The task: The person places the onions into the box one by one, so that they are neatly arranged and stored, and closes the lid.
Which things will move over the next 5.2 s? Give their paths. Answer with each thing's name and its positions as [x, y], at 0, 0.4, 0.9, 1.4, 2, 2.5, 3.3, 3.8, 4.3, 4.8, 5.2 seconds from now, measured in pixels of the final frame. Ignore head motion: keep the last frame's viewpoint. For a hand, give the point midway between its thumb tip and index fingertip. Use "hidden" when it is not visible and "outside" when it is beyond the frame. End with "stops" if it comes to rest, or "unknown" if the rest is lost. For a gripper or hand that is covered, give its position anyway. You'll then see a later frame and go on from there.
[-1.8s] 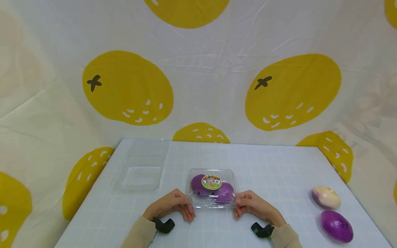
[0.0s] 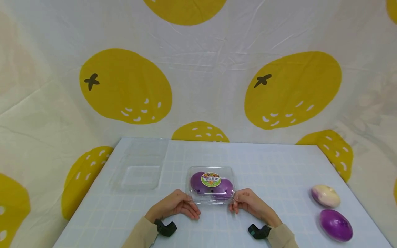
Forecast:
labeled clear box of purple onions: [212, 185] [212, 183] [212, 181] [211, 180] [211, 172] [212, 164] [211, 153] [210, 148] stops
left hand: [194, 208] [194, 203] [194, 200] [194, 199] [194, 187] [194, 177] [195, 164] [195, 159] [195, 158] [187, 158] [181, 155]
right hand: [236, 204] [234, 202] [234, 201] [234, 198] [232, 188] [231, 179] [229, 165] [227, 160] [228, 160] [238, 156] [245, 148]

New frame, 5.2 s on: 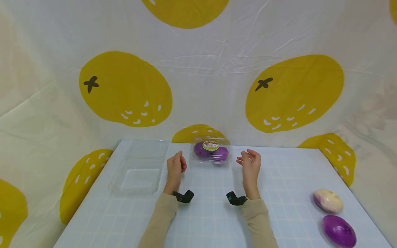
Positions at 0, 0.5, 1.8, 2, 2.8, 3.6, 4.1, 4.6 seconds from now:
unlabeled clear clamshell box: [141, 169] [141, 169] [141, 169] [142, 170] [152, 186] [174, 211] [194, 213] [206, 213]
left hand: [181, 158] [167, 149] [104, 173] [105, 174] [114, 207] [138, 236] [163, 242] [173, 233]
right hand: [246, 151] [222, 150] [159, 188] [158, 189] [180, 207] [213, 238] [237, 245] [252, 240]

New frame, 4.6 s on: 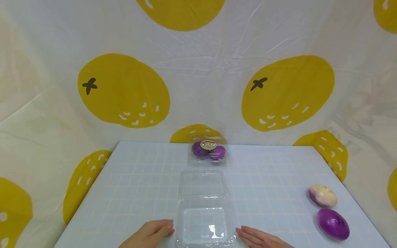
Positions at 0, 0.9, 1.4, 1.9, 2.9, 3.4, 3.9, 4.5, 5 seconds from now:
purple onion: [334, 225] [334, 225] [334, 225] [334, 225] [334, 225] [334, 224] [326, 221] [316, 218] [296, 207]
left hand: [173, 229] [184, 206] [186, 205] [188, 209] [188, 225] stops
right hand: [249, 234] [235, 210] [236, 207] [254, 200] [340, 203] [331, 221] unknown

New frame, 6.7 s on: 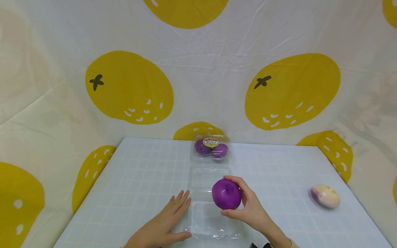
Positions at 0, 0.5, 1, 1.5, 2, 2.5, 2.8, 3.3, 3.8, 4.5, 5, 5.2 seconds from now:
purple onion: [226, 194] [209, 206] [203, 210] stops
right hand: [222, 196] [203, 208] [200, 212] [200, 213] [202, 213] [210, 210] [224, 199] [263, 183] [311, 173] [343, 182] [329, 189] [326, 190]

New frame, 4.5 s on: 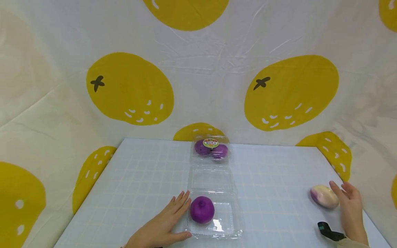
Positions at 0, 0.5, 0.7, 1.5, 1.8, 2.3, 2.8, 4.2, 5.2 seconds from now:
cream onion with purple patch: [324, 196] [324, 196] [324, 194] [322, 187] [319, 182] [306, 178] [287, 180] [231, 214] [224, 218]
right hand: [342, 183] [328, 189] [325, 191] [325, 185] [321, 180] [304, 176] [284, 179] [228, 218] [222, 218]

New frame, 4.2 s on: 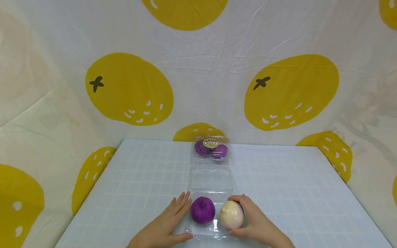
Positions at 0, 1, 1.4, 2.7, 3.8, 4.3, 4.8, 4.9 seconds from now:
unlabeled clear clamshell box: [212, 203] [212, 203] [212, 203] [212, 203] [212, 202] [212, 195] [213, 190] [213, 190]
cream onion with purple patch: [231, 215] [225, 219] stops
right hand: [228, 219] [223, 219] [224, 221] [244, 179] [240, 178] [240, 169] [242, 157] [242, 156]

